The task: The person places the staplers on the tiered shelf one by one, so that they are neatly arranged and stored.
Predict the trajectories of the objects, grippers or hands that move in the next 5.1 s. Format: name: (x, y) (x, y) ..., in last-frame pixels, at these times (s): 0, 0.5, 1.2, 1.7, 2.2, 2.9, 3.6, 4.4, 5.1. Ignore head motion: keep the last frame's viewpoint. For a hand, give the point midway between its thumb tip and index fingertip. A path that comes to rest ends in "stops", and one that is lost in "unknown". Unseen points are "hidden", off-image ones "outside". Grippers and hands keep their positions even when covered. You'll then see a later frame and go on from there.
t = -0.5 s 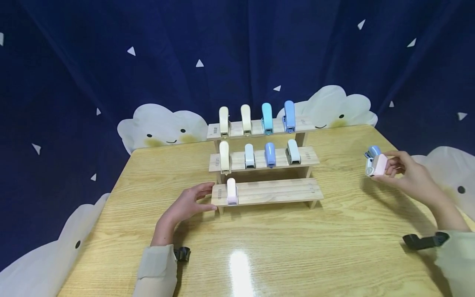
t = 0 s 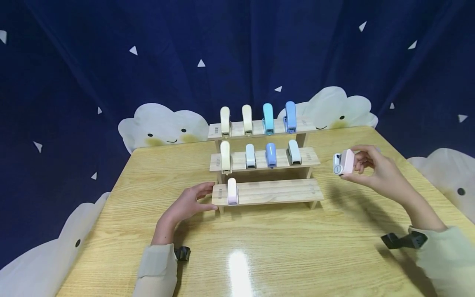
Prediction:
pink mini stapler: (344, 163) (300, 174) (266, 189) stops
right hand: (350, 165) (304, 176) (268, 189) (264, 188) (269, 183) (342, 149) (378, 154) (378, 157) (374, 163)

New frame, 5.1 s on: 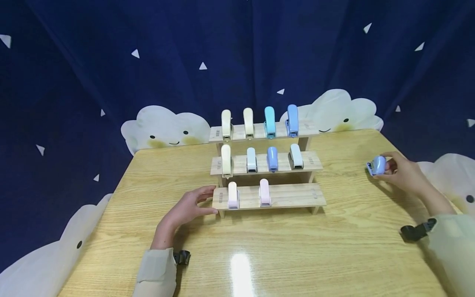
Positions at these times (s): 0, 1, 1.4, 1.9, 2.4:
blue mini stapler: (377, 166) (332, 187) (308, 190) (294, 191) (292, 191)
right hand: (379, 167) (334, 187) (309, 191) (296, 190) (294, 190)

